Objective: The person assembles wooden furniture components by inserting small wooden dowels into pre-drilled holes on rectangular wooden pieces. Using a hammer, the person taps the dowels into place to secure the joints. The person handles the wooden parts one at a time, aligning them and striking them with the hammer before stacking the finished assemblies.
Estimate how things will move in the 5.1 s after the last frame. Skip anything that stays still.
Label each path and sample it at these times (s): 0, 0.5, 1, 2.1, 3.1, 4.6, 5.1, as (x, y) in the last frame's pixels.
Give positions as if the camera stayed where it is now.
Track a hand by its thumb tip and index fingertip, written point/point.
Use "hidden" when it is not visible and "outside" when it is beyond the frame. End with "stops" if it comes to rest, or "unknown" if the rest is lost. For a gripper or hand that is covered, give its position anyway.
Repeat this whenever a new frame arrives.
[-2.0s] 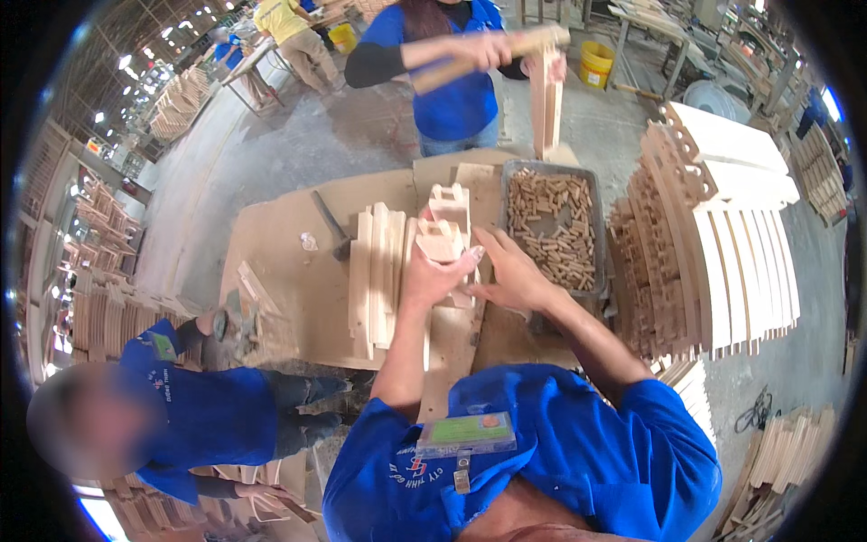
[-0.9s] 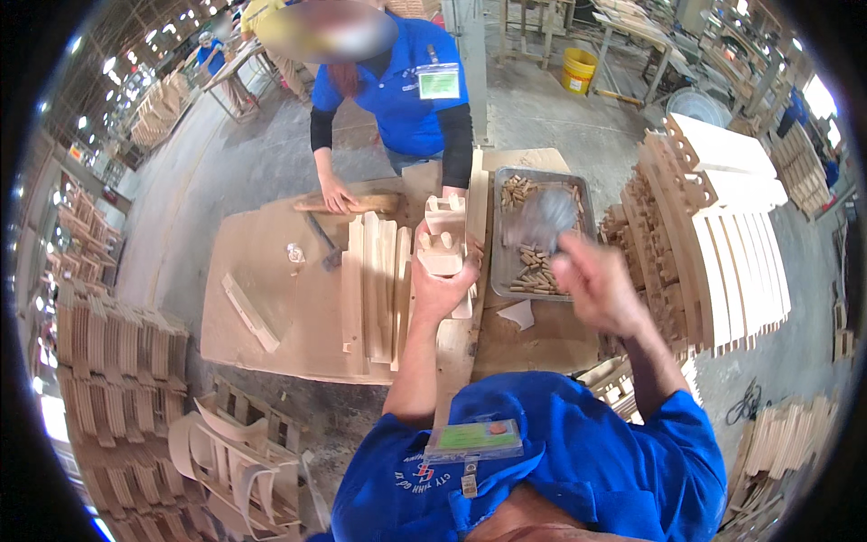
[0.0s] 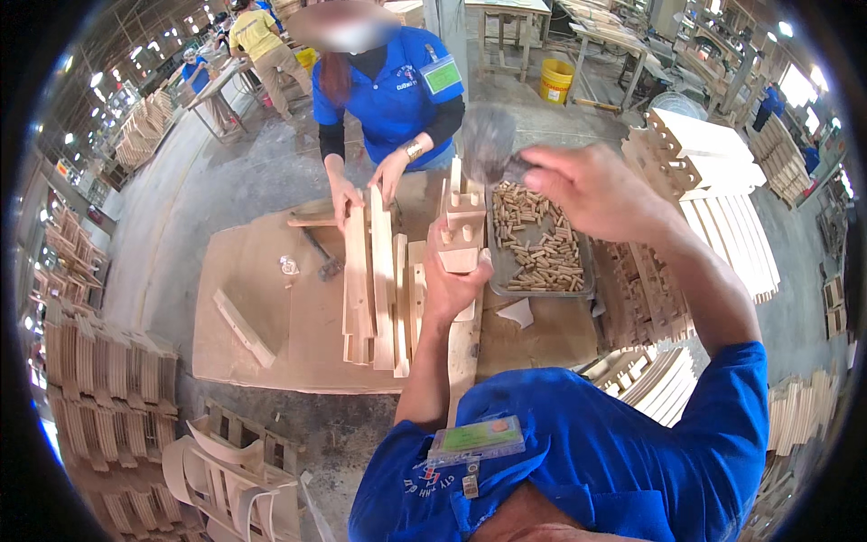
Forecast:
black rubber mallet: (496, 149) (488, 144) (510, 138) (496, 165) (534, 339) stops
pair of doweled wooden rails: (462, 234) (467, 232) (470, 237) (463, 242) (417, 260) (732, 203) (724, 196)
left hand: (483, 255)/(458, 216) (489, 249)/(462, 214) (502, 258)/(462, 220) (496, 254)/(454, 216) (458, 286)/(432, 269) (666, 201)/(642, 181) (695, 241)/(676, 207)
right hand: (530, 181)/(522, 160) (524, 173)/(522, 167) (547, 174)/(552, 181) (527, 207)/(534, 197) (537, 351)/(540, 344) (753, 188)/(736, 196) (740, 181)/(726, 186)

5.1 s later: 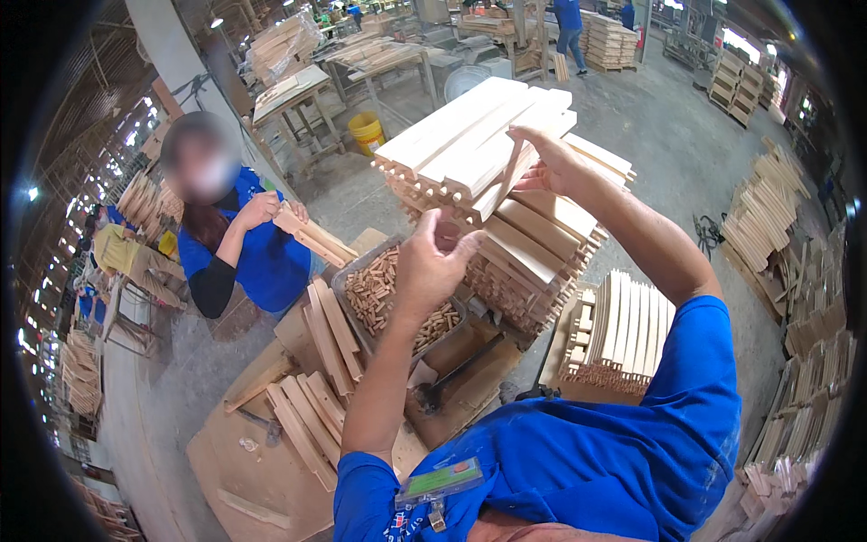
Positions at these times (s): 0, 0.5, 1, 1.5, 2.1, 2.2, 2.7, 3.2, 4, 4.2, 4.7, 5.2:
pair of doweled wooden rails: (332, 335) (332, 335) (332, 335) (332, 335) (332, 335) (332, 335) (332, 335) (330, 358) (306, 350) (305, 337) (308, 329) (311, 317)
left hand: (481, 235)/(451, 216) (466, 231)/(444, 220) (381, 393)/(373, 394) (365, 434)/(342, 439) (356, 437)/(344, 444) (358, 436)/(343, 443) (365, 367)/(325, 365) (357, 401)/(356, 394) (308, 419)/(333, 405) (318, 409)/(349, 392) (335, 399)/(353, 390) (350, 390)/(349, 374)
right hand: (507, 127)/(508, 138) (529, 144)/(535, 158) (507, 366)/(497, 363) (471, 401)/(463, 387) (457, 393)/(451, 382) (460, 395)/(452, 383) (460, 390)/(453, 377) (397, 386)/(396, 385) (339, 369)/(339, 344) (337, 338)/(333, 324) (337, 359)/(334, 320) (340, 377)/(337, 323)

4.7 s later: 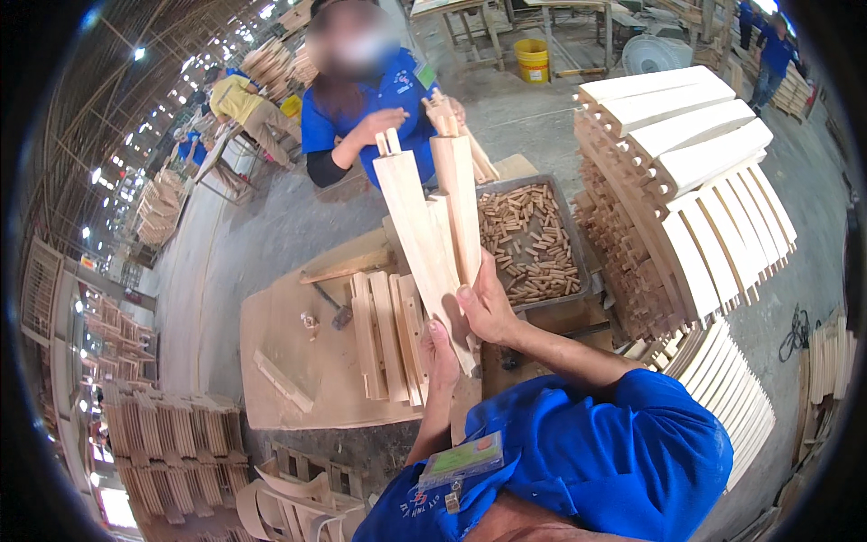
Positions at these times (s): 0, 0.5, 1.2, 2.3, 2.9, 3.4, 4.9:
black rubber mallet: (515, 356) (515, 356) hidden (516, 350) (388, 193) (341, 200) (386, 236)
pair of doweled wooden rails: (440, 244) (447, 234) (382, 305) (400, 310) (417, 285) (426, 287) (431, 282)
left hand: (429, 321)/(451, 317) (449, 318)/(453, 299) (407, 313)/(369, 282) (422, 319)/(402, 288) (441, 312)/(410, 271) (441, 316)/(412, 273) (444, 309)/(410, 265)
right hand: (458, 287)/(468, 242) (450, 305)/(469, 246) (449, 348)/(442, 306) (529, 362)/(530, 356) (425, 211)/(417, 205) (388, 213)/(404, 206) (414, 265)/(425, 257)

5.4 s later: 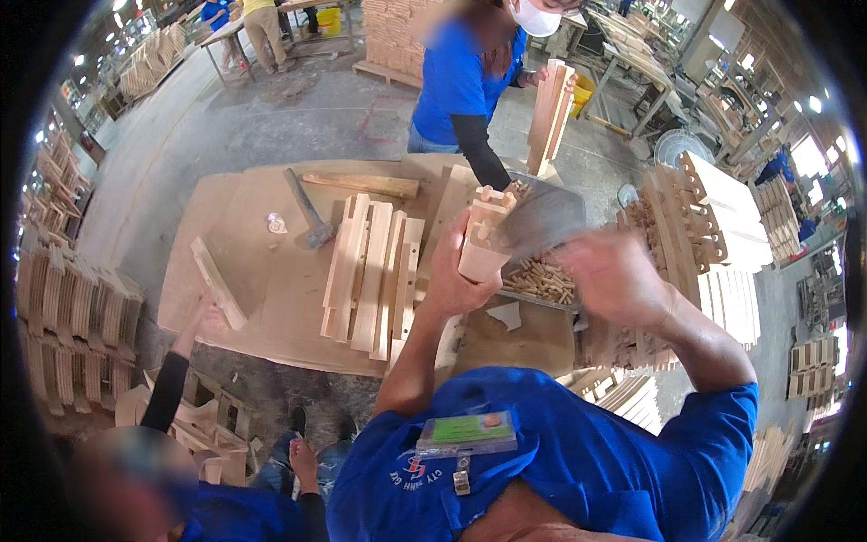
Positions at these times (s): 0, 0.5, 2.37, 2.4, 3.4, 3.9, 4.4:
black rubber mallet: (545, 226) (514, 177) (477, 286) (478, 285) (482, 258) (531, 260) (702, 91)
pair of doweled wooden rails: (485, 238) (473, 242) (432, 329) (431, 328) (478, 278) (438, 240) (457, 221)
left hand: (491, 267)/(471, 209) (482, 265)/(462, 210) (425, 287)/(453, 296) (419, 282)/(455, 296) (550, 232)/(538, 202) (480, 233)/(468, 205) (486, 243)/(455, 200)
right hand: (589, 249)/(582, 233) (545, 196)/(544, 191) (460, 350)/(453, 292) (462, 349)/(456, 292) (476, 274)/(477, 272) (538, 277)/(531, 275) (697, 119)/(667, 128)

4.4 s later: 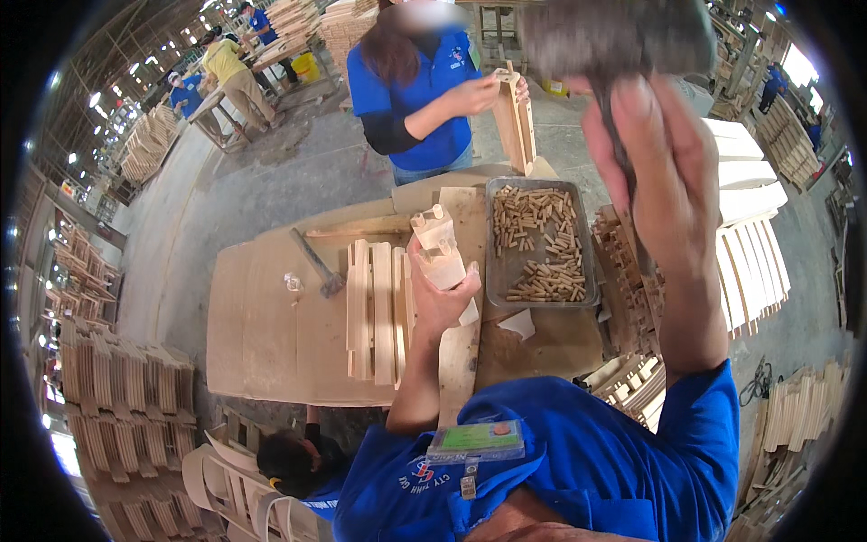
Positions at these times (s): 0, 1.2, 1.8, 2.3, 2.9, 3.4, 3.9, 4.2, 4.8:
black rubber mallet: (612, 57) (463, 213) (489, 220) (441, 221) (473, 141) (522, 270) (496, 337) (519, 345) (519, 345)
pair of doweled wooden rails: (440, 253) (443, 260) (446, 257) (455, 260) (446, 248) (407, 267) (414, 257) (575, 196) (782, 255)
left hand: (472, 268)/(434, 234) (476, 270)/(437, 226) (475, 278)/(437, 232) (475, 273)/(447, 233) (473, 271)/(435, 228) (452, 291)/(434, 271) (445, 288)/(409, 261) (564, 281)/(535, 228) (656, 283)/(643, 228)
right hand: (611, 98)/(585, 121) (477, 236)/(493, 229) (508, 234)/(514, 233) (461, 238)/(483, 232) (480, 184)/(501, 187) (521, 295)/(517, 266) (493, 356)/(491, 335) (546, 352)/(626, 249) (796, 239)/(781, 233)

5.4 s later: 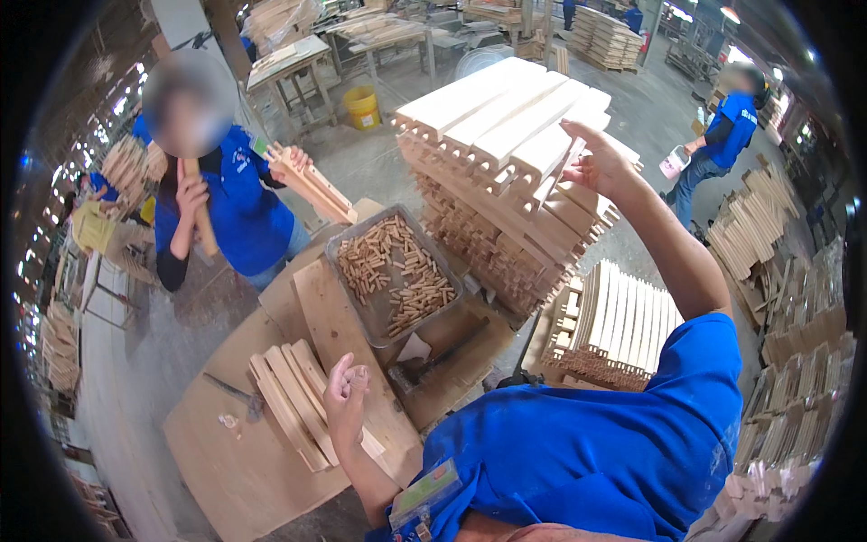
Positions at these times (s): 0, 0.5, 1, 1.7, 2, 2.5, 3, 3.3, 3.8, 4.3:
pair of doweled wooden rails: (313, 186) (313, 186) (313, 186) (313, 186) (313, 186) (313, 186) (333, 343) (350, 342) (298, 306) (315, 340)
left hand: (362, 371)/(350, 356) (368, 417)/(354, 408) (368, 443)/(349, 438) (375, 441)/(350, 440) (369, 421)/(347, 421) (331, 351)/(332, 321) (337, 358)/(347, 327) (358, 356)/(339, 313) (342, 318)/(282, 314) (280, 357)/(283, 328)
right hand: (565, 122)/(558, 127) (572, 126)/(581, 147) (605, 145)/(600, 134) (487, 400)/(478, 387) (475, 374)/(466, 360) (486, 360)/(475, 347) (471, 365)/(461, 352) (461, 358)/(452, 345) (355, 362)/(337, 332) (362, 312)/(343, 302)

